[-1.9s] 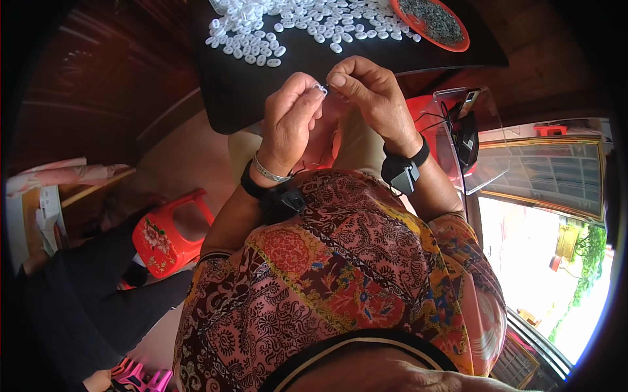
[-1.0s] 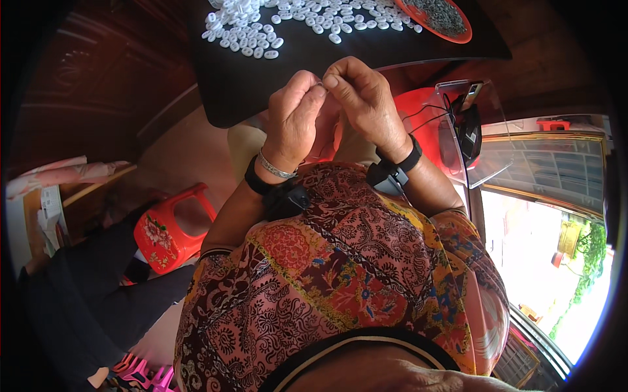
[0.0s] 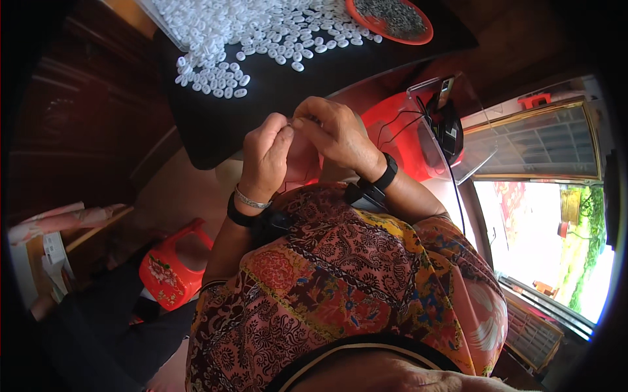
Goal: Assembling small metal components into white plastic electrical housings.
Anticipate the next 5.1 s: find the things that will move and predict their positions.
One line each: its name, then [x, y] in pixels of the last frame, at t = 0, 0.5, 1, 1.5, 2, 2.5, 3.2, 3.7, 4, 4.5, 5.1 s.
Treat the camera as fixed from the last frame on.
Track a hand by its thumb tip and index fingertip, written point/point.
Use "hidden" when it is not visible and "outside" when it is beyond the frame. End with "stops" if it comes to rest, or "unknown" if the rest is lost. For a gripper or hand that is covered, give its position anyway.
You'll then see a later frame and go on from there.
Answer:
small white plastic insert: hidden [281, 123] [258, 128] [265, 129] [266, 124] [262, 122] [264, 126] [268, 125] [271, 126] [272, 128] [276, 129]
tiny metal spring: hidden [285, 117] [259, 120] [266, 121] [266, 117] [265, 117] [264, 118] [270, 117] [272, 119] hidden hidden
white oval plastic housing: hidden hidden [297, 64] [291, 74] [289, 107] [268, 115] [272, 121] [277, 108] [276, 111] [276, 116] [274, 121]
left hand: [287, 127]/[286, 133] [278, 125]/[281, 134] [253, 125]/[259, 136] [259, 127]/[266, 137] [256, 124]/[267, 129] [254, 122]/[265, 129] [252, 125]/[264, 131] [261, 125]/[269, 133] [266, 126]/[274, 135] stops
right hand: [299, 124]/[298, 117] [299, 101]/[297, 97] [298, 65]/[305, 60] [298, 79]/[286, 67] [296, 104]/[287, 101] [280, 110]/[273, 109] [279, 125]/[267, 116] [287, 110]/[280, 102] [287, 112]/[280, 104] [286, 119]/[276, 108] [281, 131]/[273, 114]

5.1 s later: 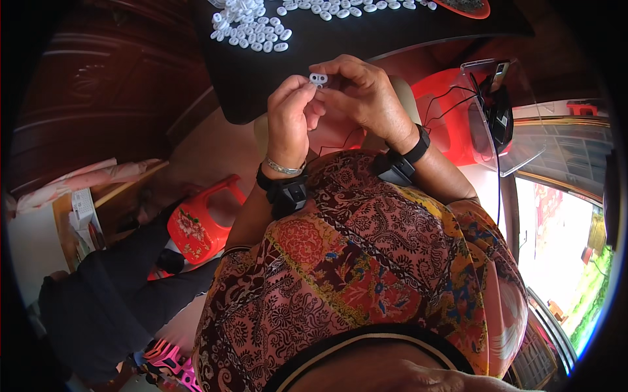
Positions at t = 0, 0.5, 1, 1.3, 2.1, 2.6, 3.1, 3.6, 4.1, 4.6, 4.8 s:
small white plastic insert: [319, 87] [321, 88] [318, 97] [317, 97] [319, 104] [317, 102] [316, 103] [317, 106] stops
white oval plastic housing: [318, 78] [322, 78] [320, 85] [319, 88] [319, 96] stops
left hand: [309, 83]/[318, 92] [312, 86]/[320, 95] [320, 101]/[310, 81] [318, 100]/[311, 82] [324, 108]/[312, 88] [316, 105]/[312, 92] [303, 90]/[309, 107] [306, 94]/[312, 108] [307, 93]/[313, 107] stops
right hand: [325, 89]/[316, 71] [330, 97]/[317, 73] [330, 103]/[313, 77] [328, 106]/[310, 79] [329, 109]/[313, 89] [329, 106]/[311, 85] [326, 109]/[310, 87] stops

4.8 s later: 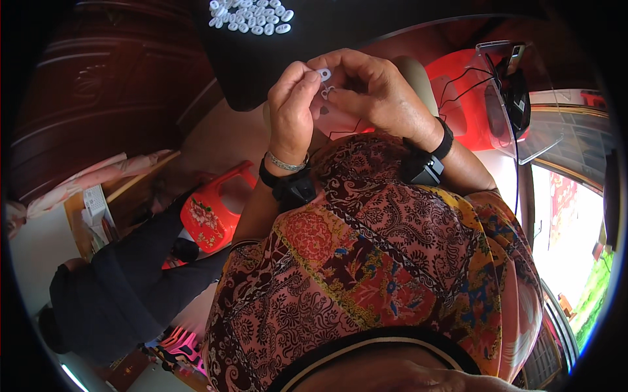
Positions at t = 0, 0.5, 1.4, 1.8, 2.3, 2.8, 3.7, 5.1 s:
white oval plastic housing: [323, 74] [329, 79] [326, 79] [327, 85] [329, 91] [326, 89] [320, 72] [322, 99]
left hand: [312, 74]/[321, 86] [319, 76]/[326, 91] [312, 76]/[320, 94] [313, 77]/[316, 99] [312, 82]/[321, 101] [312, 81]/[321, 95] [300, 73]/[318, 81] [323, 107]/[321, 96]
right hand: [333, 96]/[315, 69] [334, 93]/[319, 71] [327, 99]/[318, 74] [327, 102]/[323, 78] [331, 104]/[327, 84] [324, 102]/[321, 82] [321, 89]/[309, 66] [330, 117]/[326, 99]

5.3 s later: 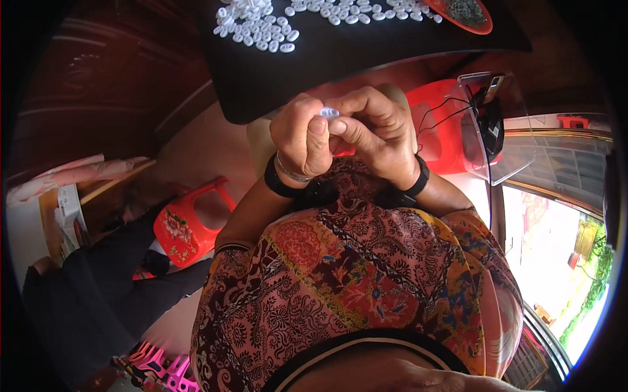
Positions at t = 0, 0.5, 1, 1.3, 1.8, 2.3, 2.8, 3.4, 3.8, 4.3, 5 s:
white oval plastic housing: [329, 113] [337, 70] hidden hidden hidden hidden hidden hidden hidden hidden hidden
small white plastic insert: hidden hidden hidden hidden hidden hidden hidden [332, 81] [339, 76] [337, 71] [329, 67]
left hand: [323, 121]/[323, 113] [318, 89]/[319, 95] [289, 70]/[295, 81] [294, 72]/[299, 83] [293, 75]/[297, 84] [296, 75]/[297, 85] [287, 69]/[302, 76] [317, 73]/[333, 81] [325, 70]/[337, 77] [328, 67]/[333, 76] [319, 63]/[327, 71]
right hand: [335, 125]/[334, 118] [350, 66]/[350, 67] outside outside outside outside [351, 17]/[347, 14] [344, 91]/[338, 75] [348, 86]/[339, 67] [436, 2]/outside outside

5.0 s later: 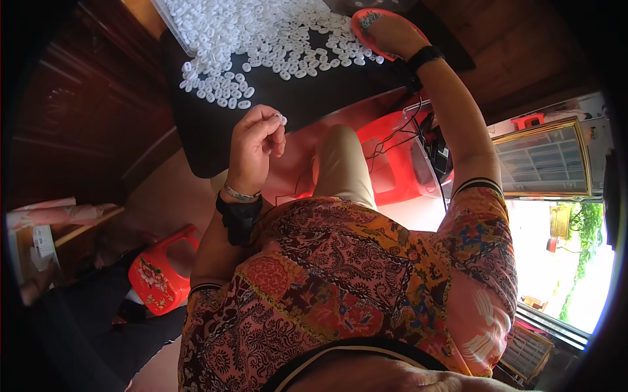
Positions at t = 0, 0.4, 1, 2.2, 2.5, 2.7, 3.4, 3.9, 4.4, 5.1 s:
small white plastic insert: [282, 120] [284, 120] [285, 131] [270, 135] [270, 134] [272, 133] [280, 123] [280, 137] [279, 142] [280, 146]
tiny metal spring: hidden hidden hidden hidden hidden hidden [285, 112] [279, 127] [281, 132] [282, 140]
left hand: [273, 117]/[281, 123] [275, 117]/[283, 127] [281, 130]/[285, 138] [263, 133]/[269, 142] [263, 132]/[269, 140] [265, 132]/[271, 141] [270, 120]/[282, 125] [268, 136]/[280, 140] [267, 141]/[279, 143] [272, 143]/[280, 150]
right hand: [380, 37]/[376, 34] [378, 21]/[375, 22] [297, 115]/[293, 119] [386, 19]/[391, 23] [389, 21]/[390, 23] [392, 27]/[390, 25] [296, 101]/[294, 95] [285, 128]/[279, 120] [291, 140]/[284, 132] [291, 135]/[289, 137]

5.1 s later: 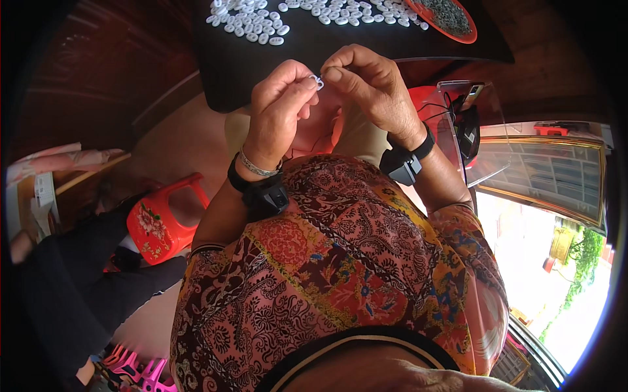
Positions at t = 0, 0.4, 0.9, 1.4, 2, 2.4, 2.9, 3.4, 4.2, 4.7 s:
small white plastic insert: [317, 83] [317, 84] [317, 84] [319, 86] [305, 83] [296, 81] [260, 78] [269, 77] [283, 72] [289, 77]
tiny metal spring: [321, 77] [321, 79] [321, 80] [323, 82] [309, 79] [300, 78] [260, 70] [268, 68] [282, 63] [292, 70]
white oval plastic housing: hidden hidden hidden hidden hidden hidden [280, 41] [294, 46] [298, 57] [297, 62]
left hand: [309, 79]/[316, 89] [311, 81]/[315, 90] [312, 82]/[316, 91] [314, 83]/[318, 94] [303, 88]/[309, 96] [288, 81]/[298, 89] [251, 76]/[261, 83] [259, 73]/[269, 80] [270, 71]/[282, 77] [283, 75]/[287, 83]
right hand: [331, 73]/[328, 76] [328, 76]/[326, 78] [330, 78]/[328, 82] [329, 79]/[328, 82] [319, 86]/[319, 91] [310, 85]/[307, 77] [283, 43]/[284, 34] [299, 44]/[288, 39] [302, 58]/[295, 55] [308, 63]/[299, 54]

